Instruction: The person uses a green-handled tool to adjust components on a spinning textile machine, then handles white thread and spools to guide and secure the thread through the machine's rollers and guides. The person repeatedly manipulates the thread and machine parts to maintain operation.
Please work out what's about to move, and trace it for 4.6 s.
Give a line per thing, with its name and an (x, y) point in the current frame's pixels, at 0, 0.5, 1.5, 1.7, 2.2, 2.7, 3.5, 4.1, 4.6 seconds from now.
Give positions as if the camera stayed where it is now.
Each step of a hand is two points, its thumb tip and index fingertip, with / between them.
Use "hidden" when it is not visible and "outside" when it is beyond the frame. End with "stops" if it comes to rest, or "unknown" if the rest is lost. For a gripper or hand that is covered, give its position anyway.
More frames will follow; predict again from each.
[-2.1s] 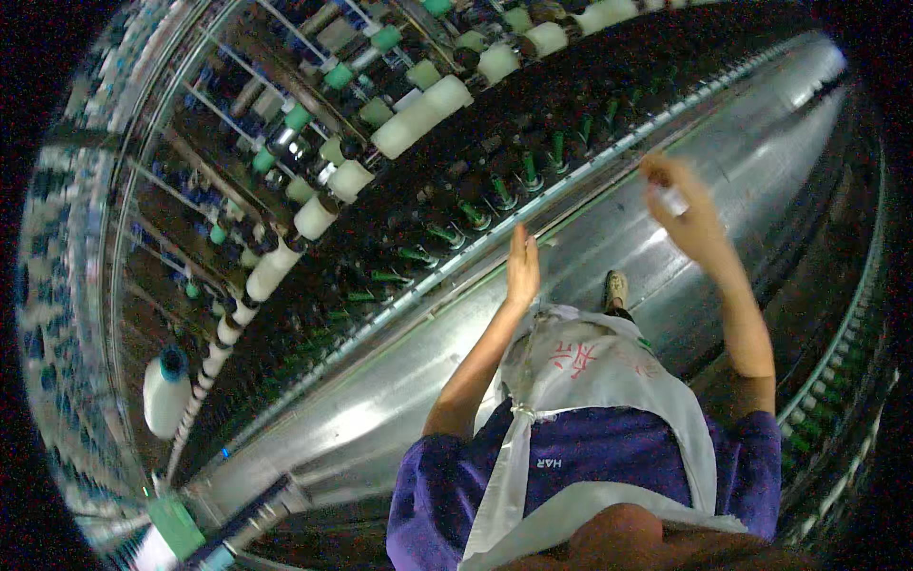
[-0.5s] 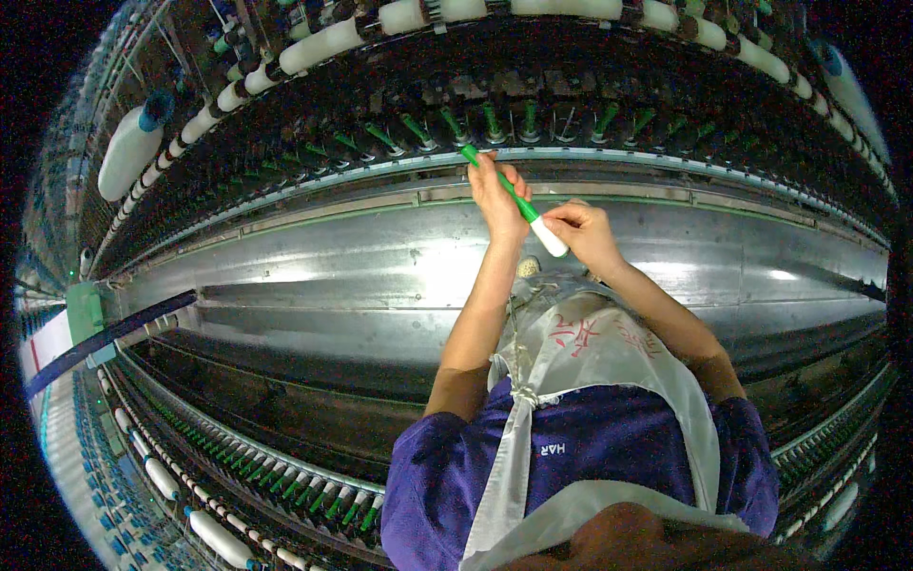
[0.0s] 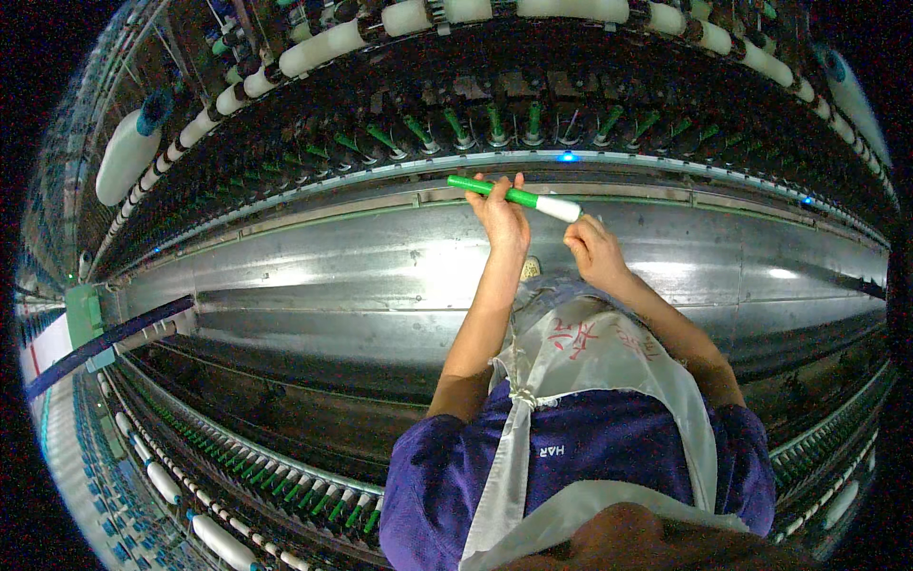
green bobbin with white yarn: (515, 197) (563, 221) (377, 231) (373, 217) (368, 179) (378, 208) (605, 51) (621, 82) (621, 82)
left hand: (507, 179)/(478, 172) (557, 186)/(570, 197) (371, 226)/(364, 225) (371, 216)/(357, 209) (353, 184)/(340, 177) (366, 209)/(350, 206) (564, 94)/(556, 80) (580, 136)/(562, 121) outside
right hand: (570, 239)/(574, 237) (589, 176)/(587, 184) (571, 153)/(569, 146) (572, 156)/(572, 147) (615, 156)/(618, 156) (567, 154)/(565, 145) (594, 103)/(586, 108) (635, 48)/(629, 45) (579, 126)/(580, 131)

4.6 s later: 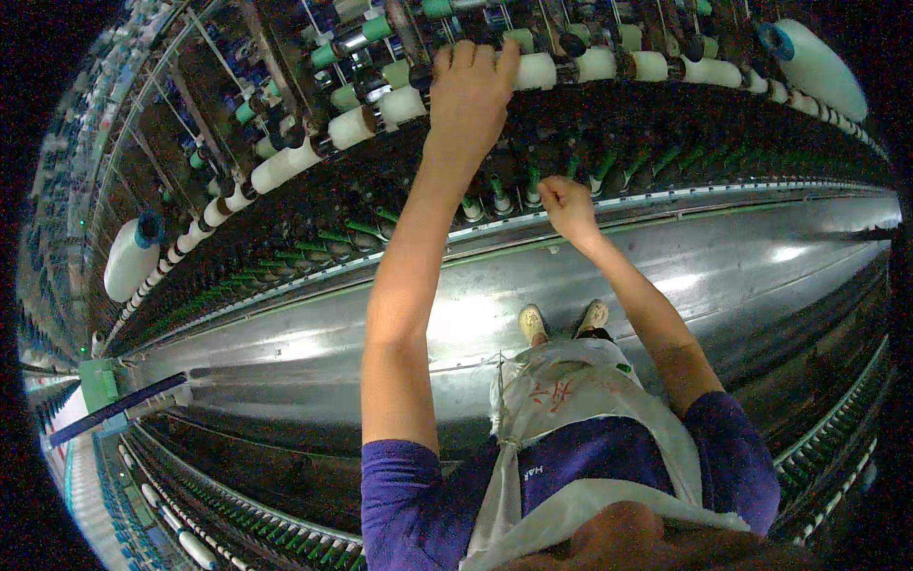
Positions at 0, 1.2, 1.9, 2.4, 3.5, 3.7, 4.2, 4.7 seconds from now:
white three-section roller: (494, 77) (465, 88) hidden hidden hidden hidden hidden hidden
small metal pick tool: hidden hidden hidden hidden (807, 264) (803, 258) (802, 240) (800, 252)
left hand: (496, 78)/(508, 45) (500, 92)/(508, 60) (687, 265)/(690, 241) (777, 230)/(772, 228) (800, 64)/(787, 43) (826, 118)/(822, 107) (752, 268)/(742, 259) (798, 64)/(791, 34)
right hand: (539, 192)/(542, 194) (558, 68)/(555, 58) (747, 349)/(749, 337) (776, 329)/(780, 322) (807, 275)/(806, 272) (803, 269)/(802, 265) (802, 251)/(799, 248) (801, 260)/(798, 253)

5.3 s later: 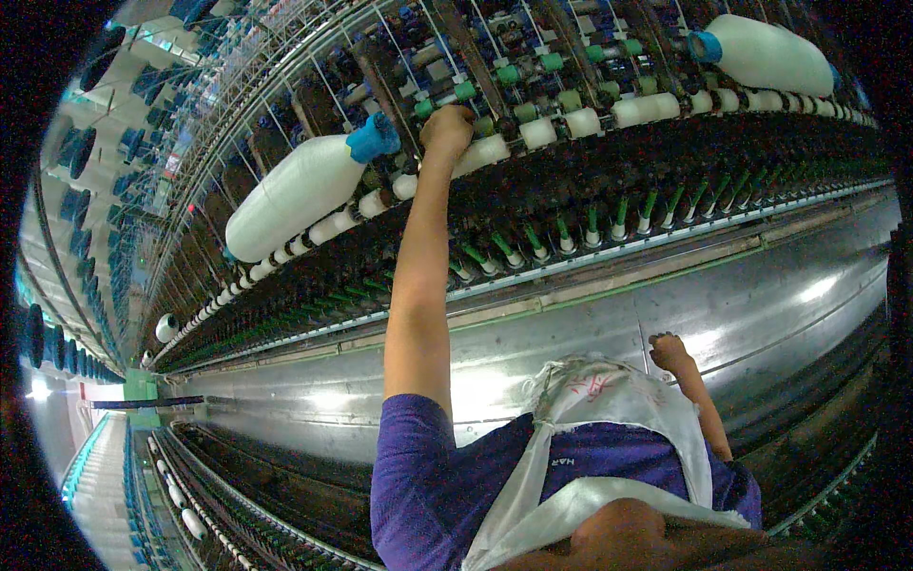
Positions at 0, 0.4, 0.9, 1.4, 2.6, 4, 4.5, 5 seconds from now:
small metal pick tool: (652, 347) (651, 355) (659, 346) (658, 348) (660, 363) hidden hidden (631, 350)
left hand: (463, 122)/(469, 113) (464, 130)/(459, 123) (447, 123)/(453, 113) (442, 116)/(448, 105) (471, 105)/(440, 80) (493, 98)/(456, 75) (493, 103)/(459, 72) (493, 119)/(467, 89)
right hand: (653, 354)/(654, 347) (655, 360)/(653, 353) (647, 362)/(646, 359) (651, 372)/(649, 367) (655, 377)/(658, 366) (423, 124)/(428, 115) (429, 137)/(433, 128) (613, 330)/(612, 322)

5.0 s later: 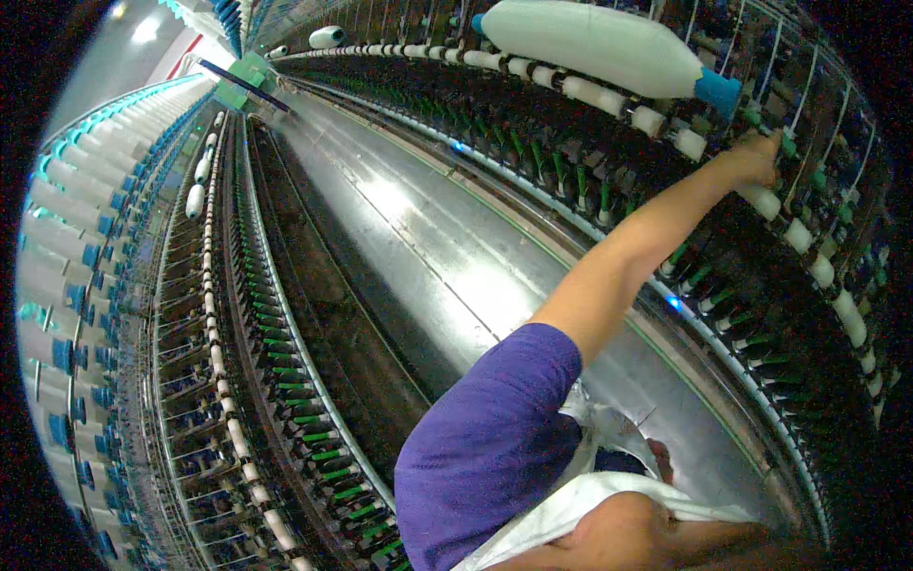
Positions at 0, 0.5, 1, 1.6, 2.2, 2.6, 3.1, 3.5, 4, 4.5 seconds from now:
small metal pick tool: (648, 421) (559, 326) (463, 234) (434, 201) (435, 180) (443, 198) (440, 192) (439, 191) (441, 198) (436, 200)
left hand: (772, 180)/(776, 140) (544, 269)/(550, 251) (465, 240)/(469, 226) (434, 209)/(440, 199) (431, 192)/(444, 185) (440, 208)/(452, 202) (436, 199)/(445, 194) (436, 199)/(446, 196) (437, 205)/(448, 203) (432, 205)/(442, 204)
right hand: (656, 393)/(661, 388) (608, 359)/(608, 354) (483, 209)/(479, 199) (462, 132)/(466, 132) (457, 285)/(468, 283) (450, 112)/(460, 107) (467, 80)/(478, 70) (490, 91)/(489, 73) (491, 93)/(493, 73) (470, 36)/(466, 23)

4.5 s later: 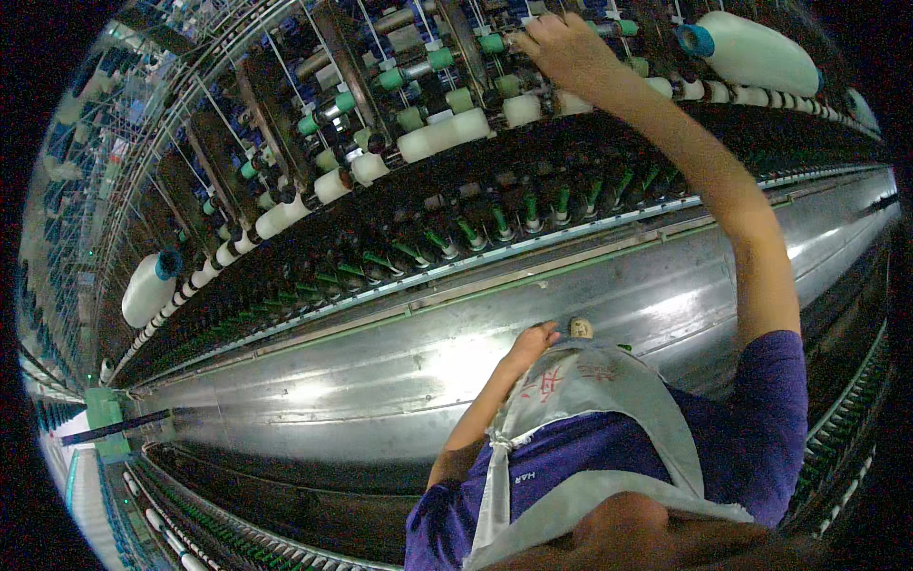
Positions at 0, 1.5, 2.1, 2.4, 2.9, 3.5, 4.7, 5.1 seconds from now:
green bobbin with white yarn: (502, 223) (453, 294) (452, 336) (469, 325) (480, 330) (483, 329) (450, 298) (458, 288)
left hand: (557, 335)/(555, 324) (439, 258)/(441, 255) (429, 305)/(437, 310) (445, 296)/(451, 301) (458, 299)/(464, 307) (462, 298)/(465, 300) (406, 285)/(423, 274) (418, 280)/(431, 276)
right hand: (550, 62)/(530, 42) (542, 279)/(527, 247) (514, 259)/(513, 248) (532, 253)/(529, 238) (529, 235)/(530, 231) (530, 231)/(524, 220) (540, 312)/(538, 302) (507, 307)/(503, 301)

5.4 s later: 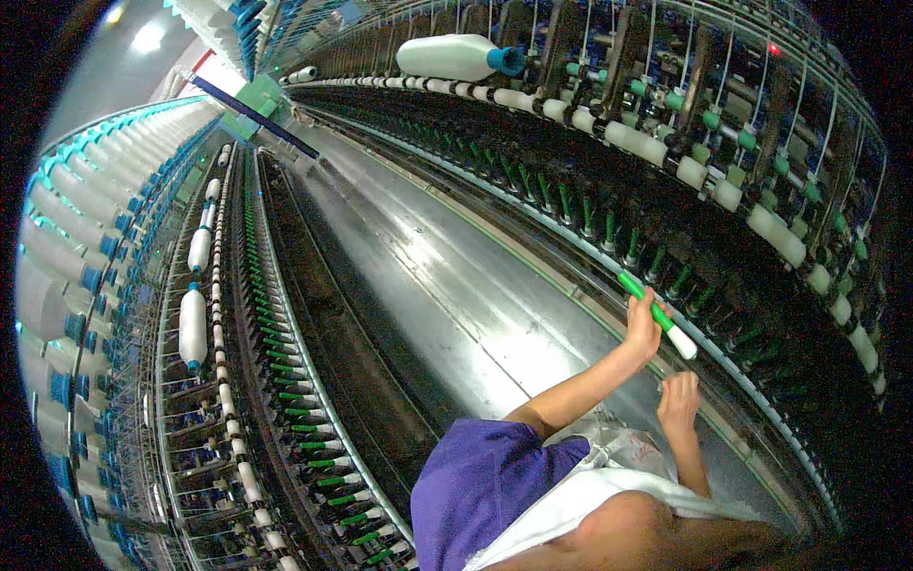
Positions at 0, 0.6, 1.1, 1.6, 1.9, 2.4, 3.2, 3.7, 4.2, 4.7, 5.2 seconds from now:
green bobbin with white yarn: (658, 314) (654, 378) (528, 284) (539, 259) (540, 254) (663, 285) hidden hidden hidden hidden hidden
white three-section roller: (778, 236) (778, 236) (778, 236) (778, 236) (778, 236) (778, 236) (778, 236) (778, 236) (778, 236) (806, 258) (776, 342)
left hand: (648, 285)/(651, 293) (643, 389)/(649, 375) (539, 273)/(535, 273) (546, 256)/(541, 242) (546, 250)/(543, 238) (660, 287)/(669, 276) (718, 339)/(722, 320) (731, 347)/(736, 320) (722, 367)/(728, 336) (782, 283)/(801, 264) (759, 344)/(778, 338)
right hand: (671, 378)/(676, 378) (748, 371)/(750, 367) (699, 381)/(701, 385) (702, 344)/(706, 338) (704, 345)/(706, 340) (732, 328)/(730, 326) (812, 286)/(807, 278) (835, 318)/(833, 303) (825, 268)/(820, 259) (716, 365)/(714, 366) (799, 264)/(806, 264)

